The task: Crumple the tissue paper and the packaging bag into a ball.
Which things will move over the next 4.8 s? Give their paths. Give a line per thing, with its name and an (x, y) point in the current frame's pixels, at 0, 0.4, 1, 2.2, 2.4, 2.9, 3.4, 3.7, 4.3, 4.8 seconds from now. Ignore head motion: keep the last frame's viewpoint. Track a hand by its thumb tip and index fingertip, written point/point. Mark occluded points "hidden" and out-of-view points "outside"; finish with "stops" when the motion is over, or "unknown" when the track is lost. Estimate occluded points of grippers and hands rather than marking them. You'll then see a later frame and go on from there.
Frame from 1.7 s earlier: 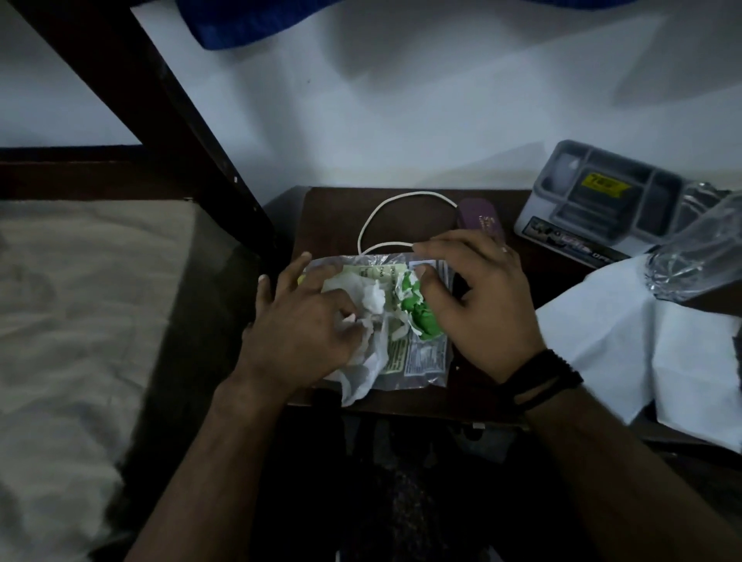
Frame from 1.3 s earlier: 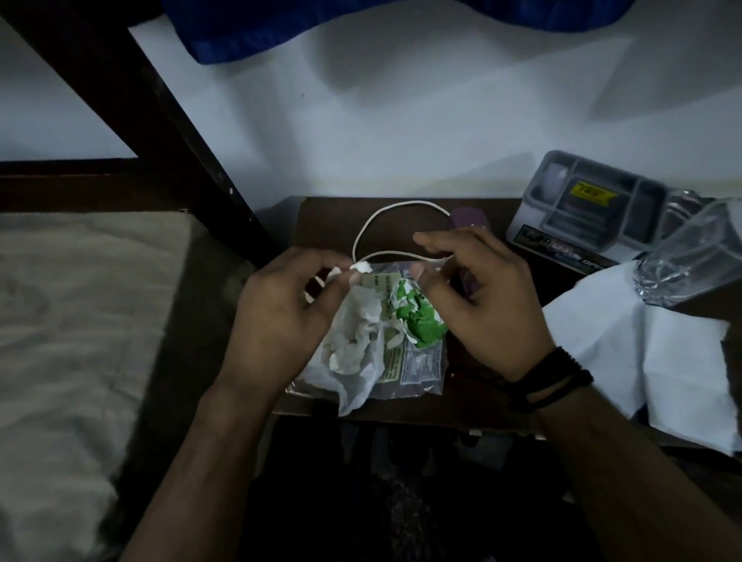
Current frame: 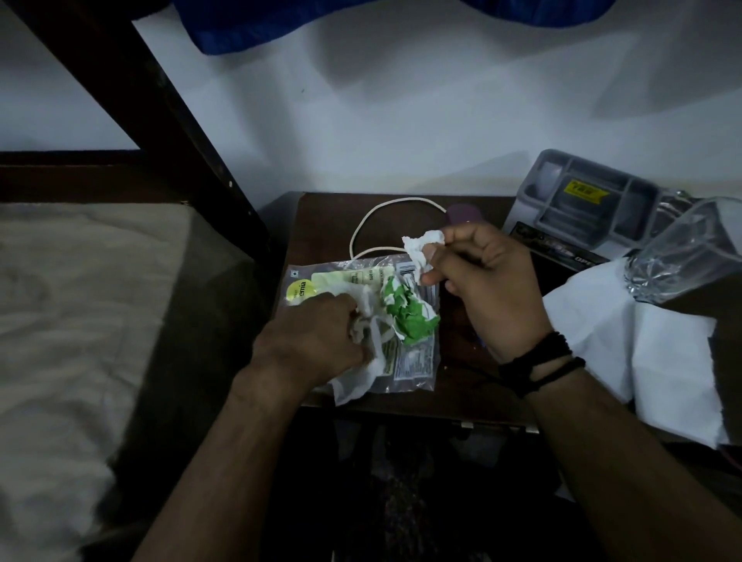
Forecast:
green and white paper wrapper: (409, 311) (409, 311) (409, 311) (413, 259) (407, 259) (423, 265) (418, 273) (406, 277) (426, 258) (438, 254)
left hand: (366, 344)/(355, 318) (370, 314)/(361, 305) (395, 275)/(393, 276) (407, 269)/(404, 258) (399, 265)/(399, 260) (372, 323)/(388, 282) (363, 266)/(371, 244) (369, 284)/(390, 237) (408, 307)/(400, 285) (405, 264)/(394, 243)
right hand: (429, 249)/(434, 244) (417, 262)/(418, 251) (410, 270)/(399, 260) (416, 263)/(419, 238) (404, 265)/(397, 256) (423, 262)/(423, 239) (419, 266)/(410, 257) (408, 262)/(384, 255) (427, 257)/(426, 238) (439, 255)/(433, 234)

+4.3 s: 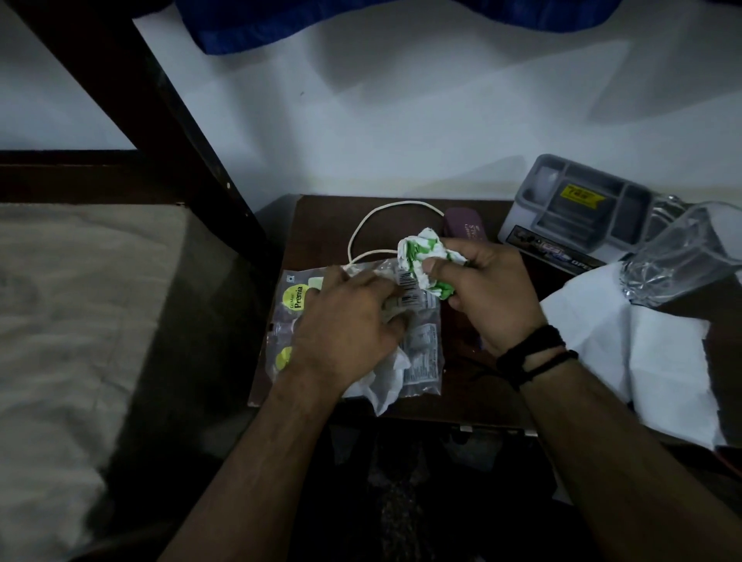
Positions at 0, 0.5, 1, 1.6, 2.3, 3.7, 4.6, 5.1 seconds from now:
crumpled white tissue: (384, 377) (384, 377) (384, 377) (369, 375) (348, 382) (361, 277) (384, 269) (372, 283)
green and white paper wrapper: (425, 261) (437, 256) (418, 259) (368, 292) (359, 339) (356, 251) (388, 257) (370, 263)
left hand: (407, 310)/(399, 287) (405, 267)/(394, 245) (387, 270)/(399, 245) (368, 374)/(370, 340) (352, 350)/(323, 308) (332, 274)/(350, 250) (387, 278)/(366, 237) (363, 276)/(365, 252)
right hand: (427, 260)/(425, 241) (438, 258)/(433, 236) (405, 263)/(406, 249) (358, 294)/(366, 269) (356, 353)/(367, 332) (415, 230)/(398, 261) (401, 275)/(401, 238) (387, 272)/(385, 247)

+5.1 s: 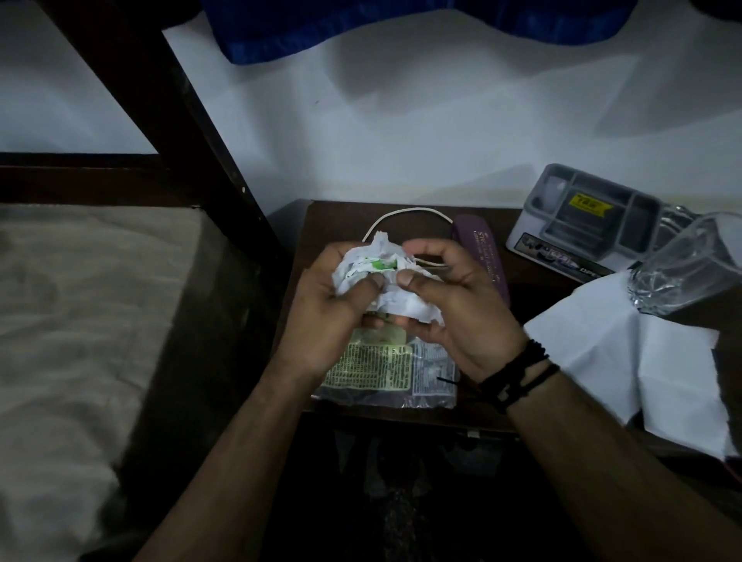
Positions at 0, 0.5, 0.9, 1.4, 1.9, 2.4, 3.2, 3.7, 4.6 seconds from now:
crumpled white tissue: (387, 284) (383, 291) (368, 328) (361, 308) (319, 225) (376, 292) (388, 291) hidden hidden
green and white paper wrapper: (381, 267) (386, 278) (363, 320) (354, 302) (286, 237) hidden hidden hidden hidden
clear printed plastic packaging bag: (380, 355) (380, 355) (379, 352) (373, 353) (341, 230) (402, 280) (382, 289) (385, 293) (400, 270)
left hand: (375, 279)/(377, 256) (329, 267)/(320, 251) (334, 290)/(331, 299) (360, 322)/(370, 295) (304, 254)/(313, 236) (379, 289)/(379, 262) (391, 295)/(396, 291) (397, 286)/(402, 277) (422, 306)/(414, 266)
right hand: (399, 276)/(397, 251) (398, 293)/(400, 278) (380, 321)/(390, 310) (362, 310)/(388, 312) (407, 287)/(436, 223) (409, 294)/(409, 258) (416, 278)/(399, 252) (406, 280)/(414, 236) (424, 278)/(424, 261)

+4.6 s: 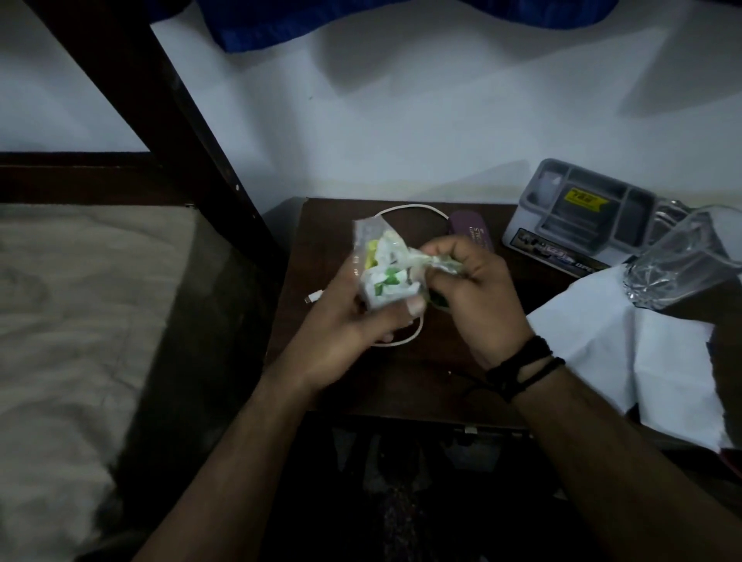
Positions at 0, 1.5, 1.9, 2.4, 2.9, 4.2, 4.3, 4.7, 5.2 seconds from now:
clear printed plastic packaging bag: (394, 267) (387, 286) (379, 294) (386, 276) (413, 290) hidden hidden hidden (399, 301)
left hand: (418, 302)/(409, 262) (380, 290)/(382, 266) (369, 292)/(374, 279) (395, 291)/(394, 259) (417, 277)/(409, 291) (377, 245)/(398, 270) (375, 246)/(398, 266) (369, 253)/(374, 250) (374, 252)/(401, 261)
right hand: (420, 275)/(419, 258) (392, 289)/(390, 273) (374, 318)/(382, 269) (391, 295)/(389, 278) (425, 236)/(410, 258) (388, 245)/(346, 282) (389, 247)/(347, 285) (380, 253)/(366, 280) (386, 235)/(348, 285)

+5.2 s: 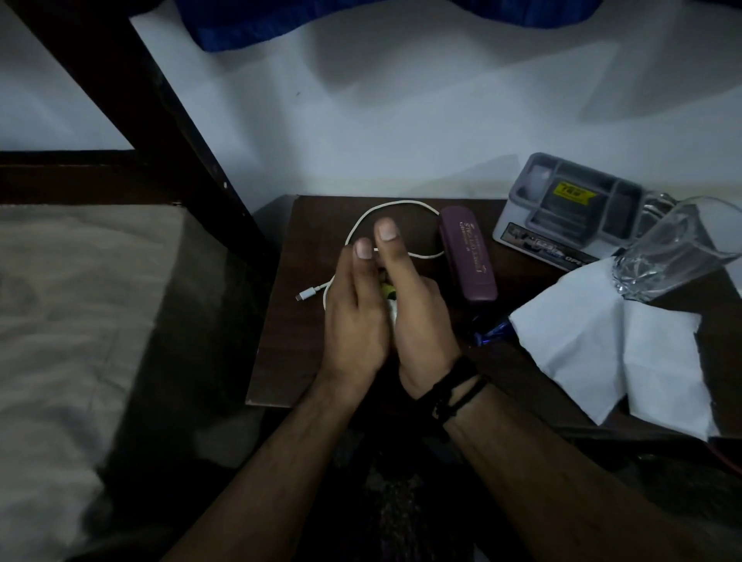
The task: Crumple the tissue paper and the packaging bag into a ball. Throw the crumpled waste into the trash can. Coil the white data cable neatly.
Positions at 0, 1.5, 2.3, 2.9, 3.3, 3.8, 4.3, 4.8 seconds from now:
clear printed plastic packaging bag: (390, 297) hidden outside outside outside hidden hidden hidden
left hand: (363, 247)/(389, 256) outside outside outside outside (705, 358)/(658, 320) (467, 342)/(451, 319) (375, 317)/(354, 306)
right hand: (373, 229)/(337, 281) outside outside outside outside outside (484, 346)/(492, 309) (385, 283)/(383, 277)

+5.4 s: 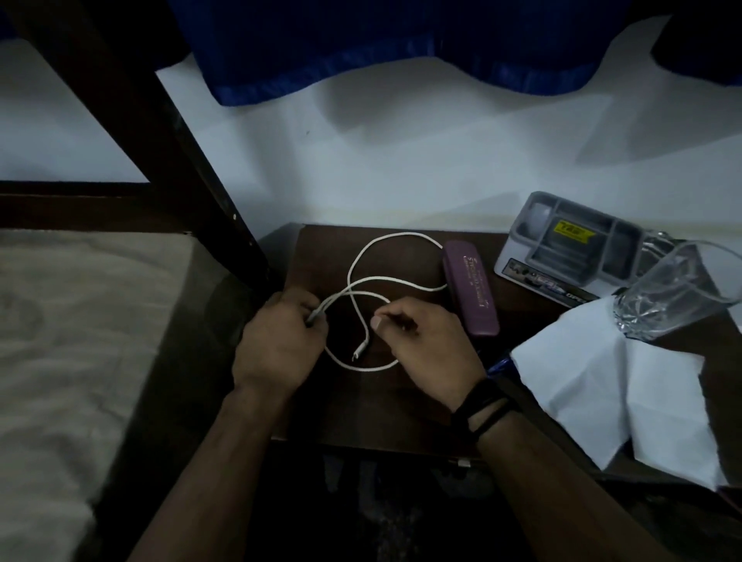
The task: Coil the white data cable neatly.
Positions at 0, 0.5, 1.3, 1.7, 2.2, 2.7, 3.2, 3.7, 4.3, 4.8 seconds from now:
white data cable: (365, 298) (366, 302) (369, 303) (374, 301) (377, 311) (362, 296) (383, 279) (388, 271) (413, 303) (433, 343)
left hand: (321, 316)/(318, 305) (319, 310)/(316, 290) (341, 324)/(332, 292) (343, 314)/(338, 318) (369, 341)/(356, 342) (289, 262)/(286, 262) (385, 317)/(398, 309) (372, 309)/(389, 287) (400, 315)/(395, 333) (409, 348)/(406, 361)
right hand: (376, 318)/(373, 319) (368, 327)/(370, 318) (373, 375)/(371, 350) (375, 367)/(379, 366) (377, 345)/(376, 341) (396, 328)/(389, 330) (387, 300)/(376, 297) (373, 304)/(348, 311) (443, 233)/(431, 202) (525, 202)/(518, 180)

